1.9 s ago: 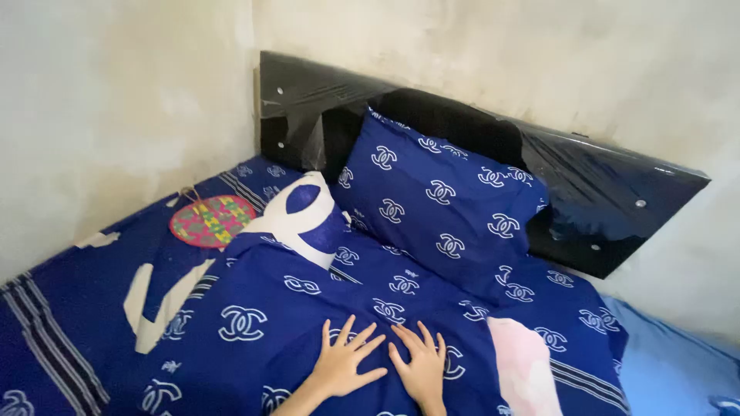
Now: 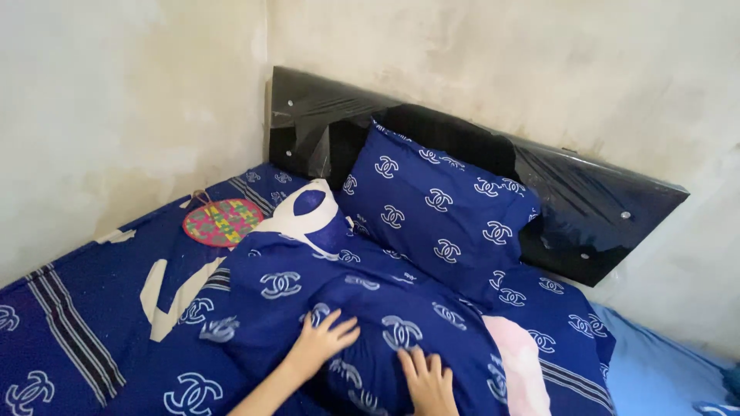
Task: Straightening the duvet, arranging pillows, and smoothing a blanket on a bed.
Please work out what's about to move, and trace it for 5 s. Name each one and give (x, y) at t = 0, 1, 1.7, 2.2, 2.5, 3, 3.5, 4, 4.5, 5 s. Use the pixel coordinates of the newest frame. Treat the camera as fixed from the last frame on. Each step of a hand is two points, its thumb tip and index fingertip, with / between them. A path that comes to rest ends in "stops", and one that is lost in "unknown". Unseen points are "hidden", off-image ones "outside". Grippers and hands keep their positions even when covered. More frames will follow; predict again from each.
navy pillow with white logos: (364, 341) (350, 325) (350, 321) (356, 324) (355, 337) (364, 342) (372, 348) (371, 353) (362, 354) (361, 355)
left hand: (339, 346)/(358, 331) (276, 359)/(306, 284) (271, 354)/(289, 328) (260, 354)/(275, 321) (269, 362)/(285, 329) (337, 393)/(334, 314) (367, 391)/(386, 327) (364, 375)/(381, 333) (353, 382)/(376, 345) (354, 385)/(371, 351)

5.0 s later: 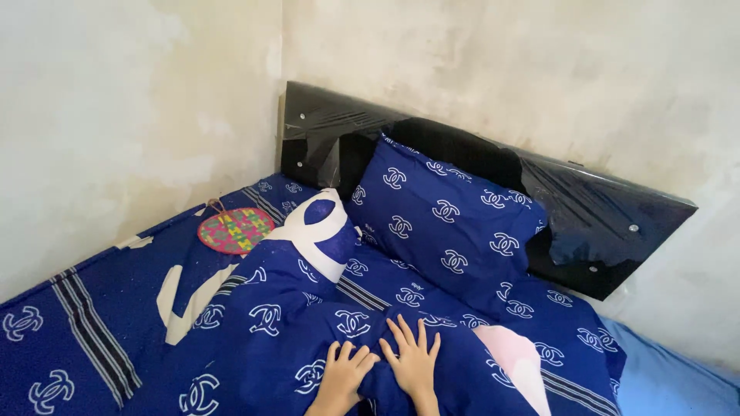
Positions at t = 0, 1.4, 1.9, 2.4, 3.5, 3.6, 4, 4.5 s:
navy pillow with white logos: (368, 362) (366, 353) (366, 351) (367, 349) (373, 331) (376, 328) (377, 317) (375, 316)
left hand: (360, 392)/(377, 358) outside/(383, 369) unknown
right hand: (382, 344)/(390, 317) (437, 365)/(453, 340) unknown

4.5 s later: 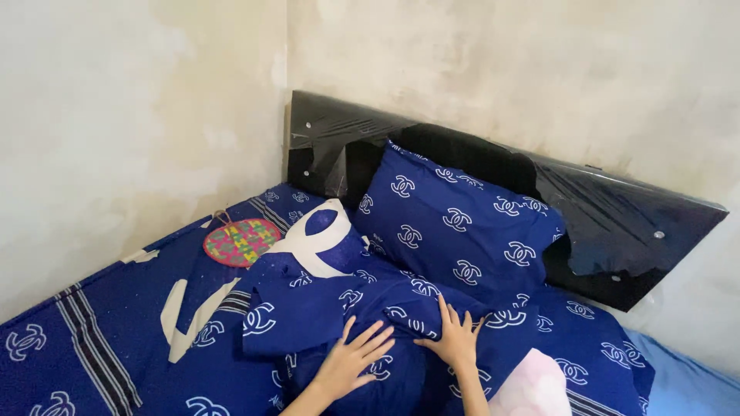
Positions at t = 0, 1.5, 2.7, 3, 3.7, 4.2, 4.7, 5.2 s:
navy pillow with white logos: (382, 329) (393, 353) (373, 353) (373, 344) (362, 335) (362, 327) (360, 328) (357, 335)
left hand: (371, 385)/(388, 336) (310, 378)/(304, 349) (315, 269)/(310, 248) (349, 332)/(362, 285) (351, 385)/(377, 303) (355, 373)/(380, 297) (362, 379)/(379, 303) (328, 358)/(321, 313)
right hand: (414, 344)/(442, 294) (484, 398)/(506, 376) (344, 415)/(376, 350) (354, 389)/(383, 325) (357, 367)/(380, 307) (359, 355)/(381, 302) (359, 348)/(380, 306) (366, 353)/(377, 323)

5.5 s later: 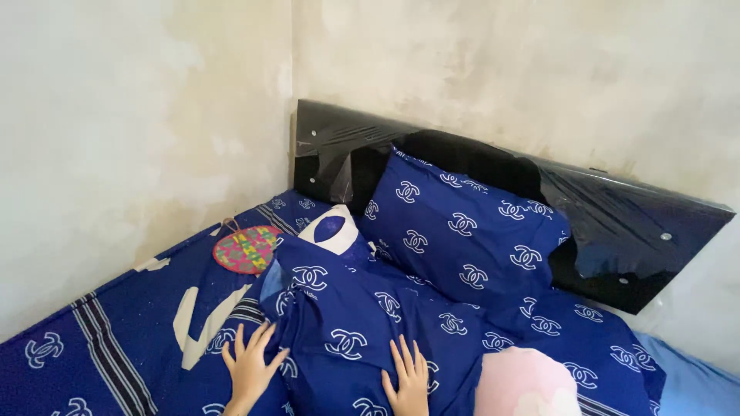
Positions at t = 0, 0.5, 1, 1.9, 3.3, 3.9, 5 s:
navy pillow with white logos: (370, 347) (368, 342) (356, 352) (353, 358) (355, 356) (356, 350) (351, 351)
left hand: (290, 354)/(269, 320) (252, 307)/(248, 297) (229, 377)/(217, 360) (265, 311)/(252, 297) (341, 352)/(340, 310) (343, 352)/(336, 312) (338, 382)/(332, 310)
right hand: (383, 371)/(393, 341) (381, 393)/(401, 354) (420, 371)/(417, 354) (402, 403)/(411, 368) (446, 383)/(460, 358) (397, 383)/(411, 357) (394, 380)/(410, 349)

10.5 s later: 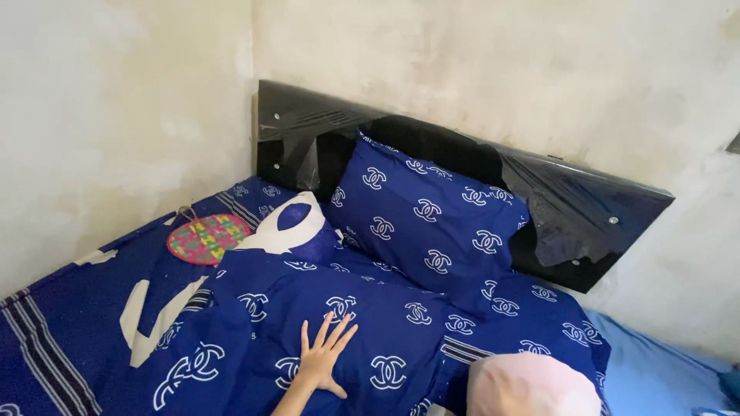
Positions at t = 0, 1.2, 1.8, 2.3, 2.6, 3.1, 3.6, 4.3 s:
right hand: outside/(478, 382) (428, 386)/(427, 379) unknown

